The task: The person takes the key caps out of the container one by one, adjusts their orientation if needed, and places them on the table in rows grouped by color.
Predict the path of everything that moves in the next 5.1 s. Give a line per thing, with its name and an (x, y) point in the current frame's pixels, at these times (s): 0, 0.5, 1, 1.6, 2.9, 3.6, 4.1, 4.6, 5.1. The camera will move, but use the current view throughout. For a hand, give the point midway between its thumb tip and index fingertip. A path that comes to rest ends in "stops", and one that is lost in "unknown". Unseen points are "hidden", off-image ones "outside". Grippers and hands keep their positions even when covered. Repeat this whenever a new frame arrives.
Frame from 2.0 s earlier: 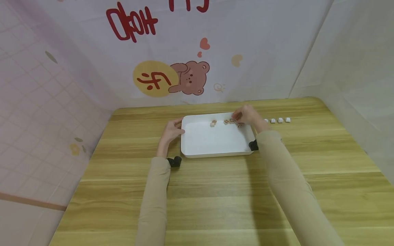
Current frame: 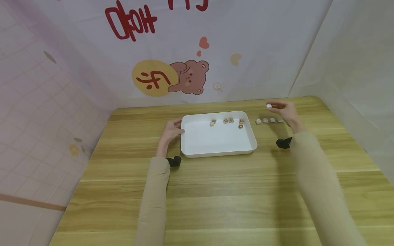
white keycap: (269, 106) (293, 112) (294, 118) stops
peach keycap: (212, 124) (212, 124) (212, 124) (212, 124) (212, 124) (213, 125) (218, 120) (243, 114) (262, 124)
right hand: (270, 105) (294, 112) (296, 118) (294, 109) (212, 120) (214, 125) (219, 119) (243, 114) (263, 123)

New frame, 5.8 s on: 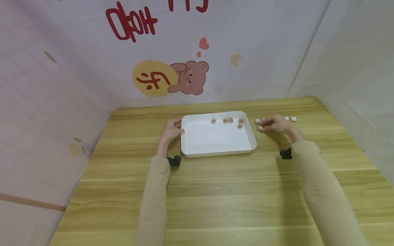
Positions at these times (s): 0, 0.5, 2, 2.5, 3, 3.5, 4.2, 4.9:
peach keycap: (214, 121) (214, 121) (214, 123) (216, 121) (228, 113) (252, 113) (267, 128) (267, 128)
right hand: (262, 128) (256, 118) (215, 125) (217, 120) (228, 113) (253, 113) (268, 128) (266, 122)

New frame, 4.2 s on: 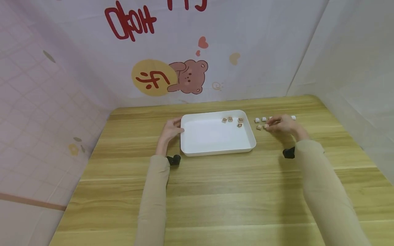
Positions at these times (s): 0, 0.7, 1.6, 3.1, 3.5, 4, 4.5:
peach keycap: (224, 120) (224, 120) (224, 120) (226, 122) (226, 120) (234, 113) (261, 114)
right hand: (268, 126) (266, 121) (264, 122) (225, 121) (226, 117) (233, 113) (259, 113)

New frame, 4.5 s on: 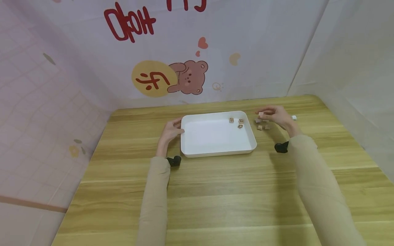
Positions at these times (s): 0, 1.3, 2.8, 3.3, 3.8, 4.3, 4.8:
peach keycap: (261, 114) (275, 126) stops
peach keycap with red mark: (231, 120) (231, 120) hidden (230, 121) (231, 119) (240, 112) (261, 110)
right hand: (260, 113) (277, 120) (231, 118) (231, 123) (230, 118) (240, 113) (260, 110)

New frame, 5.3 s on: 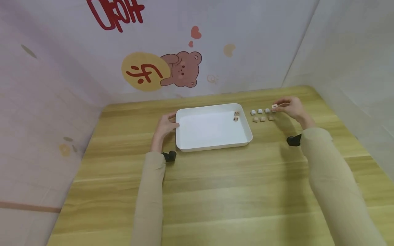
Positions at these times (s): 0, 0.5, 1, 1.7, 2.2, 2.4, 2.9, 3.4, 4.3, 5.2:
peach keycap with red mark: (275, 107) (277, 112) (277, 116) stops
peach keycap: (236, 119) (236, 119) (236, 119) (236, 119) (236, 119) (236, 119) (235, 119) (236, 119) (243, 107) (284, 105)
right hand: (274, 106) (278, 112) (278, 116) (276, 107) (242, 104) (235, 109) (235, 119) (237, 120) (241, 106) (285, 105)

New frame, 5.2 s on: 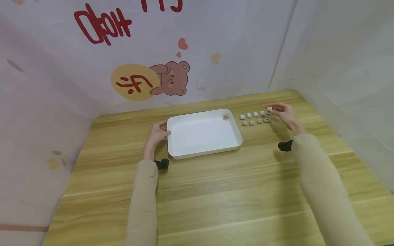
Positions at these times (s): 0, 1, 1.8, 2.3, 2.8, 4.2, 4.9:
peach keycap: (270, 109) (272, 119) stops
peach keycap: (225, 117) (225, 117) (225, 117) (225, 117) (225, 118) (265, 106) (278, 117)
right hand: (271, 108) (274, 117) (226, 109) (221, 113) (224, 117) (265, 105) (280, 116)

